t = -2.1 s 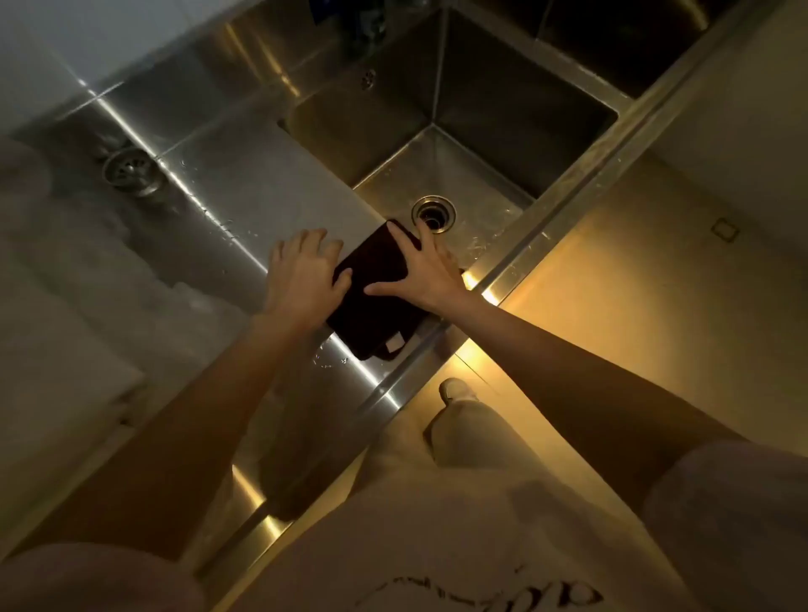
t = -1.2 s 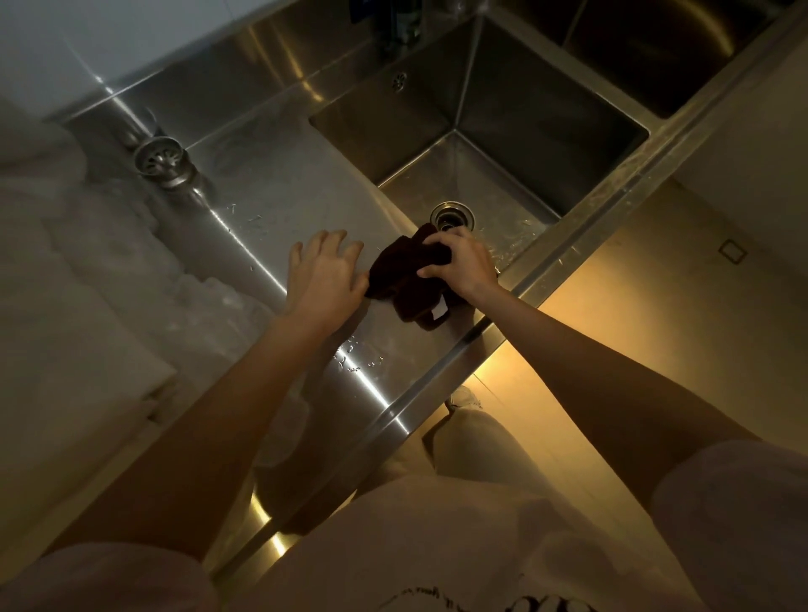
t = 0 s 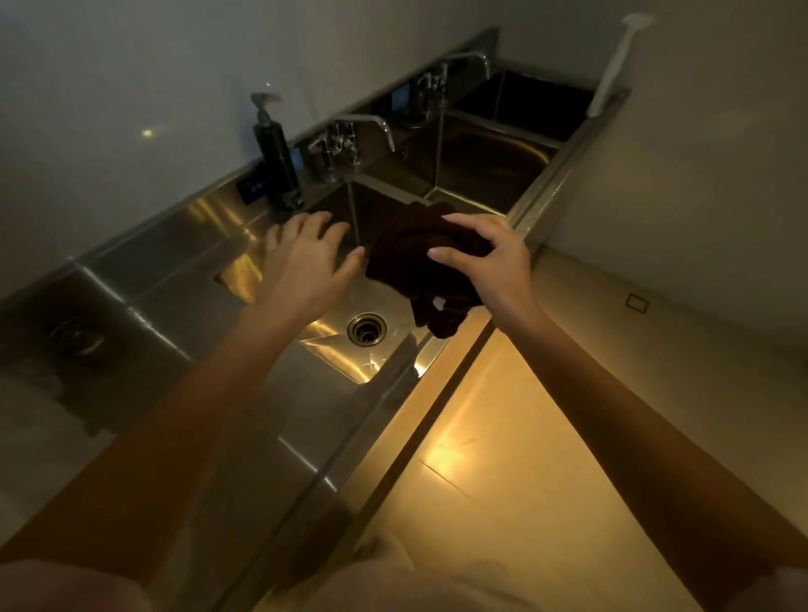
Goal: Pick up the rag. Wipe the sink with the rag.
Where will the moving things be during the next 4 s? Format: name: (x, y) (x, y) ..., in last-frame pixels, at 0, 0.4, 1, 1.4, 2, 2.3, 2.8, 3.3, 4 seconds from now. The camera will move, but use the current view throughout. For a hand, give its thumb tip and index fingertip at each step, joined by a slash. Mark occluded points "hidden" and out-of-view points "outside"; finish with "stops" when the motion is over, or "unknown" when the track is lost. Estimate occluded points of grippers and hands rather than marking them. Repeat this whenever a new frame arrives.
dark brown rag: (424, 262) (623, 303) (720, 338) (667, 247) (611, 192) (607, 167) (616, 94) (546, 84) (479, 116)
left hand: (359, 246)/(345, 220) (549, 270)/(528, 243) (644, 298)/(625, 275) (602, 220)/(591, 206) (561, 179)/(551, 170) (556, 168)/(544, 159) (552, 116)/(533, 110) (491, 113)/(474, 109) (447, 154)/(431, 154)
right hand: (434, 248)/(444, 217) (630, 288)/(640, 259) (722, 328)/(732, 309) (666, 243)/(678, 226) (613, 188)/(623, 173) (609, 162)/(616, 149) (612, 94)/(611, 80) (540, 88)/(536, 72) (477, 121)/(466, 107)

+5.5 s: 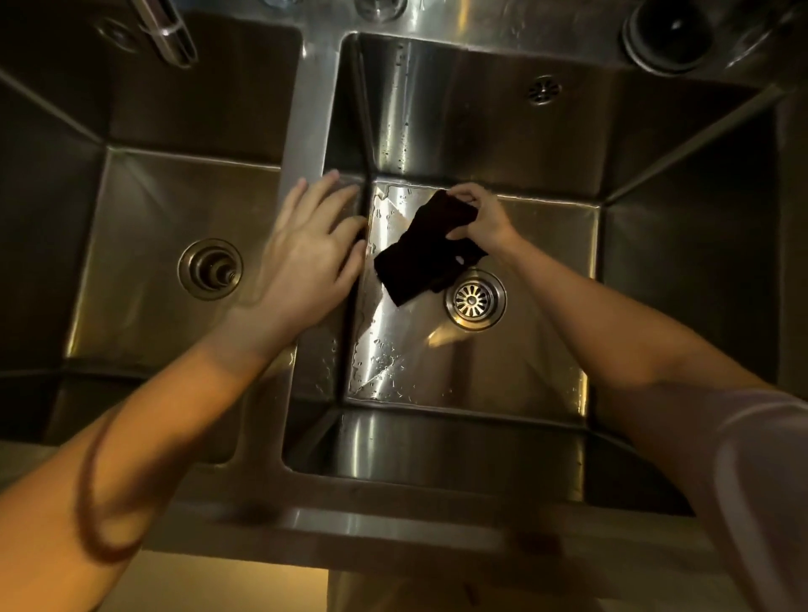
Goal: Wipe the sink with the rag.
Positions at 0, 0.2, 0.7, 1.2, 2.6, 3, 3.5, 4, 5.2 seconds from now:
dark brown rag: (427, 247) (442, 236) (441, 242) (442, 241) (439, 245) (423, 234) (425, 245) (417, 238) (412, 264)
left hand: (359, 240)/(356, 225) (363, 241)/(360, 227) (366, 248)/(368, 232) (368, 249)/(370, 239) (362, 252)/(367, 244) (361, 255)/(366, 247) (361, 255)/(369, 249) (357, 256)/(364, 254) (363, 258)/(365, 261)
right hand: (450, 241)/(448, 199) (460, 228)/(464, 185) (410, 262)/(432, 223) (412, 270)/(415, 231) (419, 272)/(417, 230) (402, 254)/(393, 216) (405, 260)/(398, 234) (400, 262)/(392, 235) (405, 291)/(391, 267)

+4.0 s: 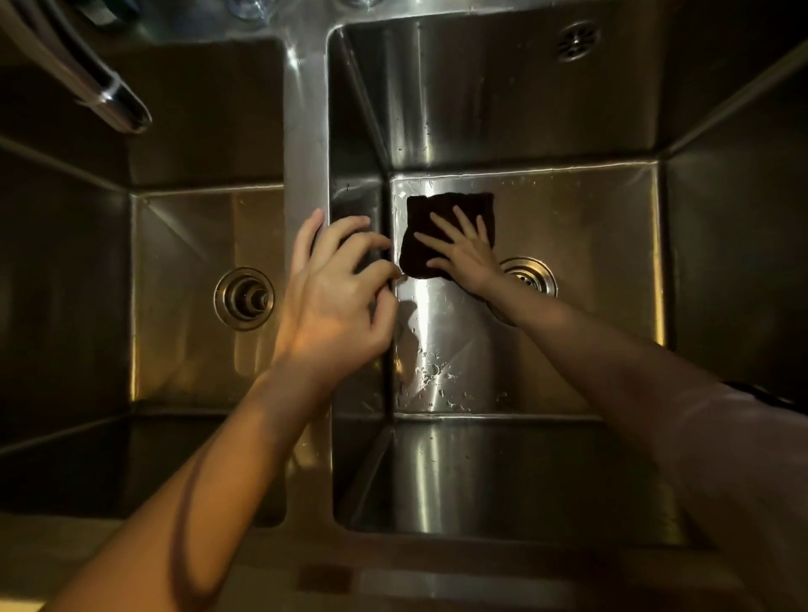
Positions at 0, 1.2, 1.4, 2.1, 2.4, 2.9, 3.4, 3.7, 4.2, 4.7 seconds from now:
dark brown rag: (447, 235) (446, 264) (452, 241) (434, 231) (439, 237) (431, 212) (436, 211) (442, 254) (449, 241) (455, 235)
left hand: (382, 286)/(390, 279) (389, 288)/(392, 287) (388, 287)/(393, 287) (393, 287)/(399, 259) (394, 288)/(404, 255) (395, 287)/(402, 258) (392, 284)/(396, 260) (390, 286)/(397, 261) (397, 285)/(404, 273) (404, 290)/(405, 285)
right hand: (432, 264)/(420, 236) (442, 294)/(423, 271) (444, 268)/(427, 243) (417, 254)/(401, 228) (424, 262)/(413, 234) (413, 231)/(404, 207) (417, 226)/(409, 201) (424, 274)/(419, 247) (428, 260)/(427, 234) (437, 254)/(435, 227)

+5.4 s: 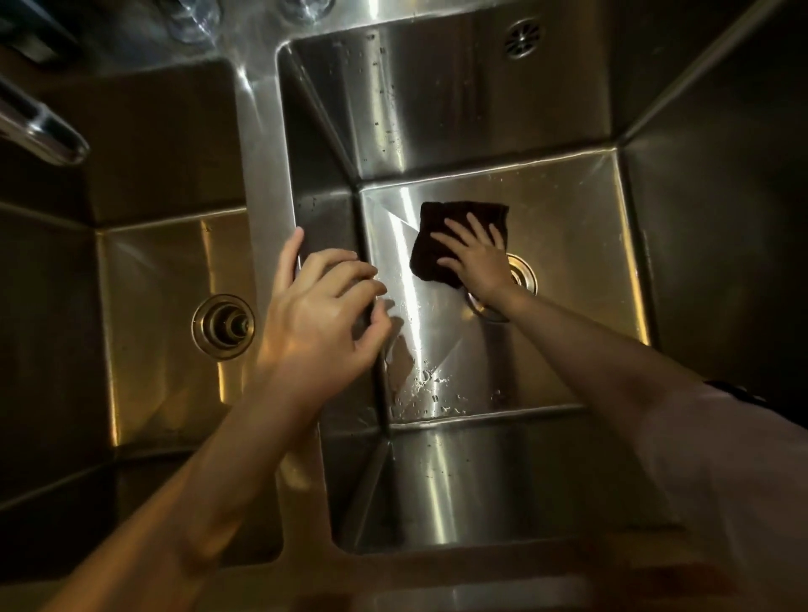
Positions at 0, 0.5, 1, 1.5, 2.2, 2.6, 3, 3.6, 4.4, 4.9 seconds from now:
dark brown rag: (458, 244) (469, 246) (483, 245) (508, 232) (526, 224) (549, 234) (563, 190) (577, 193) (476, 234) (450, 284)
right hand: (444, 258)/(438, 234) (454, 263)/(450, 240) (468, 262)/(464, 238) (491, 248)/(489, 223) (505, 239)/(503, 214) (527, 247)/(531, 226) (541, 202)/(548, 178) (563, 206)/(572, 183) (458, 253)/(457, 227) (448, 305)/(430, 285)

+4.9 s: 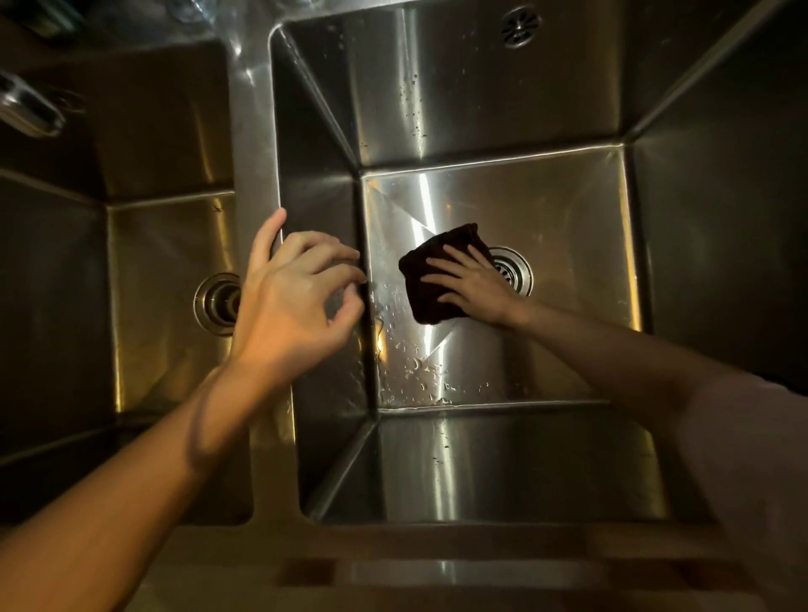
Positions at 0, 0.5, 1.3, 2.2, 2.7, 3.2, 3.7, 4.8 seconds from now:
dark brown rag: (446, 274) (425, 302) (435, 298) (429, 305) (448, 320) (423, 371) (414, 337) (415, 345)
right hand: (442, 295)/(426, 274) (426, 325)/(408, 308) (437, 321)/(419, 302) (417, 331)/(406, 307) (441, 344)/(430, 321) (423, 397)/(407, 376) (397, 360)/(390, 336) (394, 365)/(389, 339)

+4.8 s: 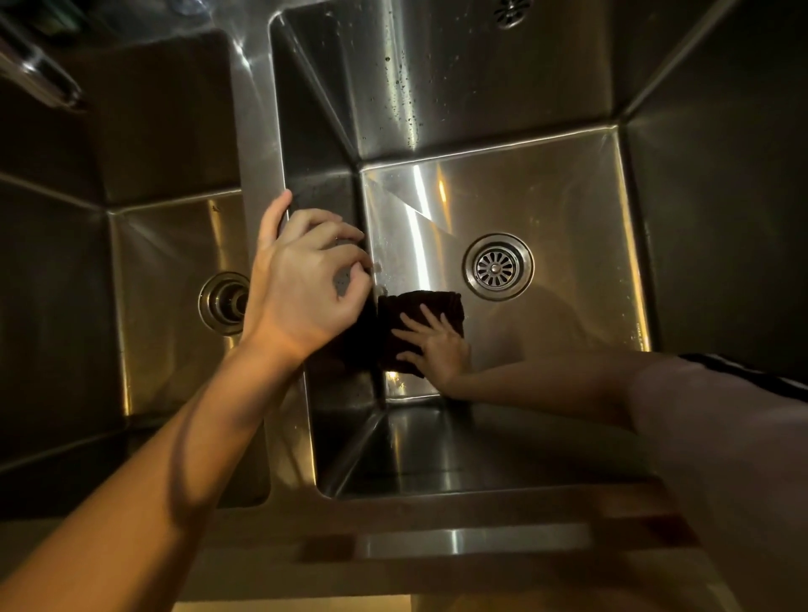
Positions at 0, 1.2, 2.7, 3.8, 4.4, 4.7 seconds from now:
dark brown rag: (420, 332) (524, 327) (527, 342) (582, 334) (590, 346) (603, 344)
right hand: (399, 354)/(393, 329) (483, 261)/(539, 249) (509, 316)/(532, 317) (560, 314)/(587, 321) (572, 321)/(596, 330) (590, 318)/(613, 329)

